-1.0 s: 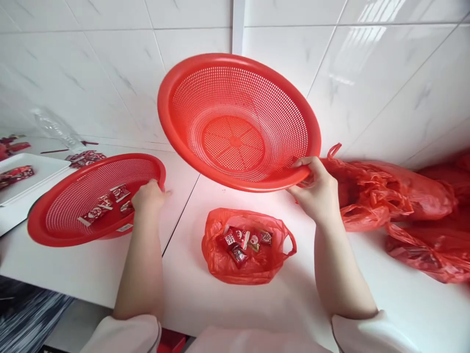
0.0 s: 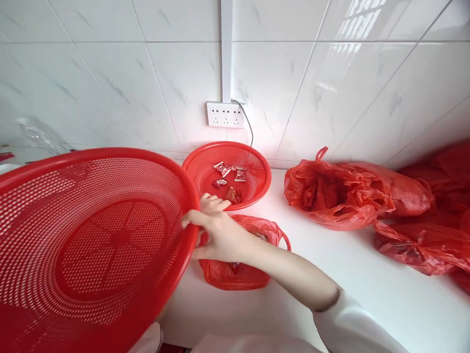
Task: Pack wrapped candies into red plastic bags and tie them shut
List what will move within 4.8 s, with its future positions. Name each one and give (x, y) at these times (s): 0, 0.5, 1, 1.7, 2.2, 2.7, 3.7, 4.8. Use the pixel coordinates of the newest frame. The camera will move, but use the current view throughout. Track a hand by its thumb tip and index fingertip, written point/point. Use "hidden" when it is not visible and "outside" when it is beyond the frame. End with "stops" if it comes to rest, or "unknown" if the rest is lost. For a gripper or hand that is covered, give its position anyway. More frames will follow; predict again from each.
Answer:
red plastic colander basket: (99, 250) (93, 229) (79, 214) stops
red plastic colander basket: (196, 178) (225, 177) stops
red plastic bag with candies: (239, 263) (239, 263) (239, 263) (242, 252) (259, 263) (244, 269) (261, 259) (239, 257)
dark red and white candy packet: (208, 183) (241, 176) stops
right hand: (182, 255)/(184, 231) (144, 243)/(154, 231) (140, 239)/(120, 226) (279, 241)/(284, 230) (323, 226)/(313, 208) (283, 229)/(273, 203) (306, 198)/(298, 190) (269, 239)/(267, 241)

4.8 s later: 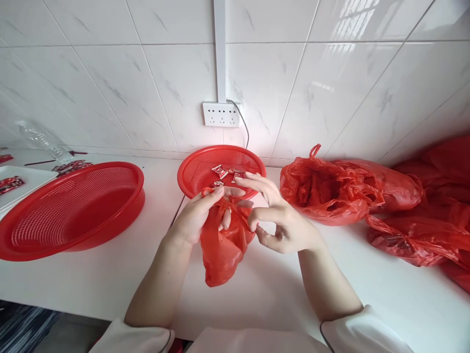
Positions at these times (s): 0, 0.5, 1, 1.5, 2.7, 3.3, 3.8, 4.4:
red plastic bag with candies: (225, 243) (229, 237) (224, 235) (228, 222) (248, 212) (259, 232) (279, 230) outside
left hand: (223, 185)/(240, 197) (226, 207)/(240, 204) (215, 210)/(238, 202) (214, 197)/(230, 197) (178, 190)/(177, 178) (225, 219)/(227, 217) (233, 216)/(233, 213) (233, 215)/(233, 212)
right hand: (259, 231)/(256, 233) (239, 201)/(231, 193) (250, 191)/(251, 207) (258, 186)/(265, 207) (346, 156)/(331, 185) (292, 189)/(294, 177) (298, 230)/(277, 211) (457, 211)/outside

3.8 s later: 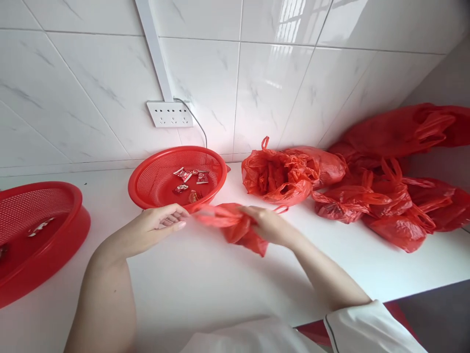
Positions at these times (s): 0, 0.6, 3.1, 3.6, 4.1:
red plastic bag with candies: (241, 227) (376, 193) hidden (364, 186) (364, 186)
thin red plastic bag: hidden hidden (322, 192) (241, 217) (218, 221)
left hand: (186, 224)/(189, 220) (187, 224)/(190, 220) (267, 194)/(269, 198) (232, 222)/(230, 210) (186, 217)/(189, 205)
right hand: (256, 222)/(236, 209) (364, 180)/(381, 170) (422, 160)/(411, 140) (248, 206)/(247, 181) (256, 207)/(248, 188)

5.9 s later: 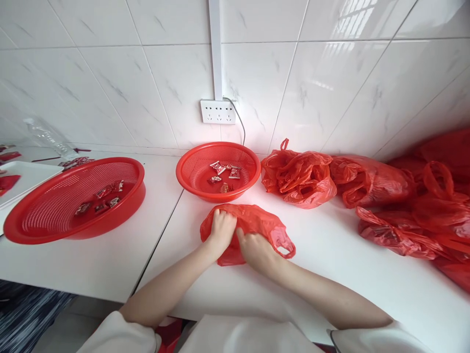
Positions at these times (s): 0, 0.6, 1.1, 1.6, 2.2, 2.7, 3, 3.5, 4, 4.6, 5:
red plastic colander basket: (218, 172) (218, 172) (218, 172) (218, 172) (218, 172) (224, 165) (230, 166) (230, 167) (223, 166) (223, 163) (228, 162)
thin red plastic bag: (246, 228) (246, 235) (236, 225) (234, 227) (231, 237) stops
dark red and white candy packet: (235, 173) (235, 173) (235, 173) (235, 173) (235, 173) (242, 178) (244, 197) (246, 203) (243, 208) (240, 219) (234, 234)
small dark candy with white label: (216, 179) (216, 179) (216, 179) (216, 179) (216, 179) (214, 187) (231, 199) (231, 200) (229, 204) (224, 201) (225, 202)
small red and white candy: (230, 167) (230, 167) (230, 167) (230, 167) (230, 167) (234, 169) hidden hidden hidden hidden (240, 187)
red candy packet with white edges: (218, 167) (218, 167) (218, 167) (218, 167) (218, 167) (224, 168) (241, 183) stops
left hand: (227, 222)/(231, 224) (230, 243)/(221, 245) (218, 232)/(207, 239) (230, 244)/(234, 214) (209, 194)/(221, 204) (213, 209)/(213, 210) (216, 212)/(221, 208) (216, 212)/(220, 209) (214, 211)/(219, 205) stops
right hand: (245, 245)/(238, 241) (258, 226)/(256, 230) (259, 243)/(249, 215) (245, 240)/(237, 211) (245, 217)/(237, 209) (248, 189)/(244, 190) (248, 191)/(247, 193) (247, 201)/(243, 200) (246, 208)/(239, 206) (236, 208)/(232, 208) (225, 210)/(222, 198)

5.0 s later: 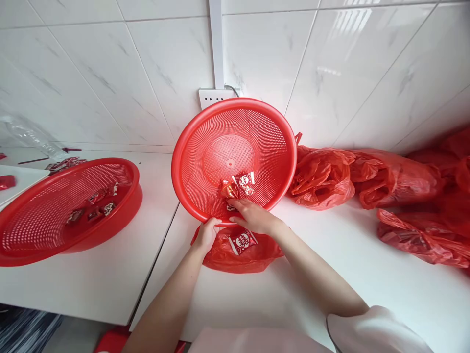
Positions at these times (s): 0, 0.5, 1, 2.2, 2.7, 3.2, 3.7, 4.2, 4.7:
red plastic colander basket: (234, 162) (231, 161) (237, 160) (214, 154) (211, 162) (237, 161) (220, 159) (224, 160) (230, 157)
small dark candy with white label: (231, 206) (234, 209) (233, 256) stops
small red and white candy: (248, 190) (247, 188) (248, 191) (240, 214) (228, 238) stops
orange-red candy packet: (229, 188) (227, 187) (230, 189) (220, 188) (215, 190) (238, 191) (228, 212) (227, 213) (245, 190)
red candy packet with white edges: (245, 180) (243, 179) (248, 179) (239, 178) (234, 183) (255, 183) (244, 183) (245, 186) hidden
left hand: (222, 219)/(226, 209) (219, 217)/(223, 212) (220, 219)/(225, 215) (213, 215)/(219, 215) (214, 216)/(217, 216) (223, 216)/(232, 210) (211, 206)/(224, 202) (214, 207)/(224, 204) (215, 208)/(222, 201)
right hand: (232, 217)/(228, 202) (241, 209)/(232, 202) (247, 198)/(243, 191) (240, 217)/(235, 214) (240, 199)/(236, 198) (243, 193)/(239, 186) (231, 227)/(222, 210) (232, 230)/(223, 203) (238, 199)/(236, 192)

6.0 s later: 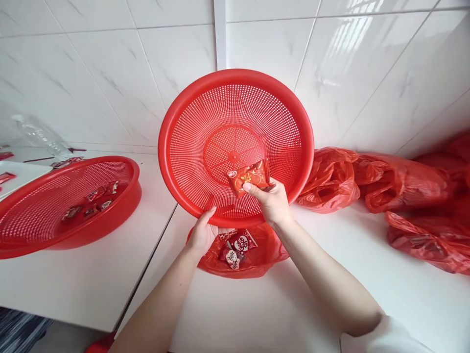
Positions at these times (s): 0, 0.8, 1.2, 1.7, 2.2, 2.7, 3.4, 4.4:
red plastic colander basket: (236, 148) (229, 153) (216, 150) (243, 141) (227, 143) (219, 151) (226, 146) (269, 87)
orange-red candy packet: (248, 177) (249, 173) (233, 233) (227, 247) stops
red candy packet with white edges: hidden hidden (240, 180) (254, 188) (236, 206) (253, 244) (257, 282) (257, 282)
left hand: (216, 207)/(225, 203) (216, 208)/(223, 206) (211, 207)/(219, 206) (220, 215)/(225, 210) (211, 211)/(217, 203) (202, 206)/(203, 204) (158, 215)/(142, 197) (137, 222)/(109, 219)
right hand: (245, 186)/(247, 179) (248, 184)/(250, 179) (241, 236)/(237, 222) (243, 199)/(244, 187) (236, 207)/(230, 203) (254, 236)/(249, 239) (268, 186)/(277, 167) (310, 169)/(337, 146)

